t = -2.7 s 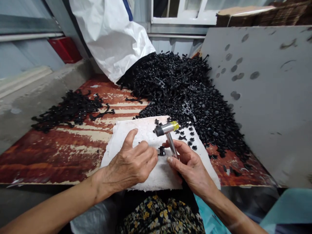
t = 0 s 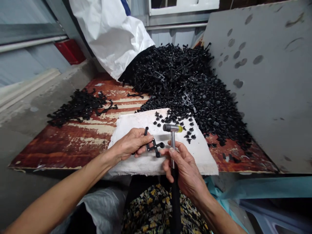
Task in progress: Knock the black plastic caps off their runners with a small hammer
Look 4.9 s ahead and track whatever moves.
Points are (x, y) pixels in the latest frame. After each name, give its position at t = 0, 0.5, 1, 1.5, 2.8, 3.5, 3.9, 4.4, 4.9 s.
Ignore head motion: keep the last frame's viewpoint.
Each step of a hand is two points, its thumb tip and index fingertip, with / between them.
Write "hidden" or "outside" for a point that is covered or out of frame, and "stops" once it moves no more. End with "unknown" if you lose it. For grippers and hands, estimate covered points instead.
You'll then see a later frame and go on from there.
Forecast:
small hammer with yellow tip and black handle: (174, 162) (183, 152) (180, 146) (182, 152) (182, 151) (182, 151) (180, 148) (172, 128) (176, 129)
black plastic lattice runner with caps: (153, 144) (150, 135) (150, 134) (149, 132) (150, 131) (150, 131) (150, 131) (149, 130) (147, 132)
left hand: (157, 137)/(151, 142) (151, 132)/(148, 133) (154, 133)/(148, 132) (154, 125)/(149, 129) (153, 124)/(150, 127) (153, 124)/(150, 128) (152, 125)/(148, 128) stops
right hand: (169, 146)/(169, 144) (180, 151)/(173, 131) (180, 150)/(168, 129) (179, 146)/(178, 134) (180, 145)/(178, 135) (179, 146)/(178, 135) (178, 144)/(174, 132) (173, 133)/(162, 114) (169, 126)/(162, 111)

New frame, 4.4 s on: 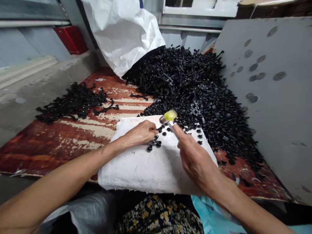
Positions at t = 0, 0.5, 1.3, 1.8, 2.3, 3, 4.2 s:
small hammer with yellow tip and black handle: (184, 143) (189, 144) (182, 158) (198, 162) (198, 161) (197, 161) (190, 147)
black plastic lattice runner with caps: (154, 139) (152, 141) (161, 149) (161, 140) (161, 141) (160, 141) (164, 141)
left hand: (156, 134)/(152, 137) (157, 135)/(152, 140) (162, 140)/(156, 149) (165, 135)/(158, 141) (164, 135)/(156, 141) (165, 136)/(156, 141) (164, 136)/(158, 141)
right hand: (184, 148)/(173, 124) (180, 140)/(173, 121) (178, 152)/(177, 141) (195, 155)/(193, 145) (195, 155)/(193, 145) (194, 155)/(193, 145) (188, 148)/(178, 130)

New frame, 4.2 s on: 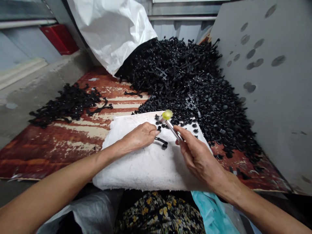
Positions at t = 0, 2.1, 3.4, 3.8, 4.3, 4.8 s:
small hammer with yellow tip and black handle: (183, 142) hidden (192, 171) (189, 171) (188, 165) (189, 160)
black plastic lattice runner with caps: hidden (141, 111) (159, 151) (159, 151) (151, 131) (151, 129)
left hand: (157, 133)/(151, 138) (146, 107)/(146, 109) (169, 153)/(171, 157) (163, 147)/(160, 153) (156, 125)/(153, 131) (154, 124)/(152, 127)

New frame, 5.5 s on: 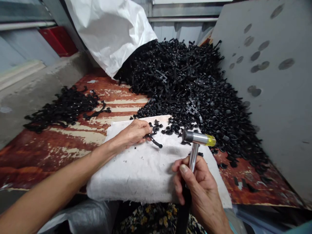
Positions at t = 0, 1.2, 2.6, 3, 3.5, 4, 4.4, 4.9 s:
small hammer with yellow tip and black handle: (190, 173) (183, 141) (185, 148) (181, 149) (197, 164) stops
black plastic lattice runner with caps: (150, 136) (150, 135) (155, 144) (156, 139) (148, 125) (150, 125) stops
left hand: (151, 130)/(150, 134) (152, 130)/(149, 134) (158, 138)/(151, 144) (158, 137)/(155, 141) (154, 123)/(151, 125) stops
right hand: (181, 162)/(180, 167) (184, 143)/(169, 123) (170, 136)/(166, 121) (167, 132)/(168, 125) (189, 143)/(186, 137) (190, 148)/(187, 142) stops

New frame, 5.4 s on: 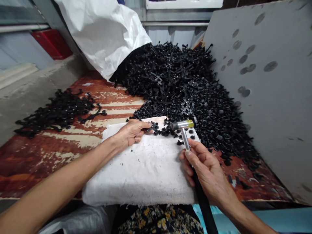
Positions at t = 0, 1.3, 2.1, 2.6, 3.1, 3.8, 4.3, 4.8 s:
small hammer with yellow tip and black handle: (192, 164) (191, 163) (192, 163) (191, 163) (191, 163) (191, 163) (189, 148) (179, 138)
right hand: (185, 149)/(182, 142) (184, 149)/(181, 142) (185, 148)/(182, 142) (185, 147)/(183, 141) (185, 148)/(182, 142) (185, 148)/(182, 141) (183, 142)/(175, 127) (181, 139)/(166, 117)

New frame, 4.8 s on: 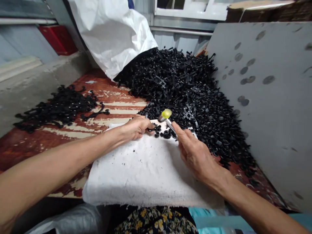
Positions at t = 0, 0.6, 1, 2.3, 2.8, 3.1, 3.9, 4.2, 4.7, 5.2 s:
small hammer with yellow tip and black handle: (183, 141) (183, 142) (199, 143) (226, 188) (226, 188) (226, 188) (225, 189) (224, 189) (224, 189) (221, 189)
black plastic lattice runner with caps: (150, 128) (150, 128) (149, 130) (195, 174) (177, 167) (178, 168) (170, 173) (171, 174) (169, 173) (165, 171)
right hand: (184, 142)/(172, 120) (186, 144)/(169, 123) (193, 142)/(183, 122) (224, 168)/(214, 155) (222, 168)/(214, 156) (223, 168)/(215, 157) (220, 169)/(215, 157) (220, 169)/(214, 157) (220, 169)/(215, 157) (215, 181)/(209, 160)

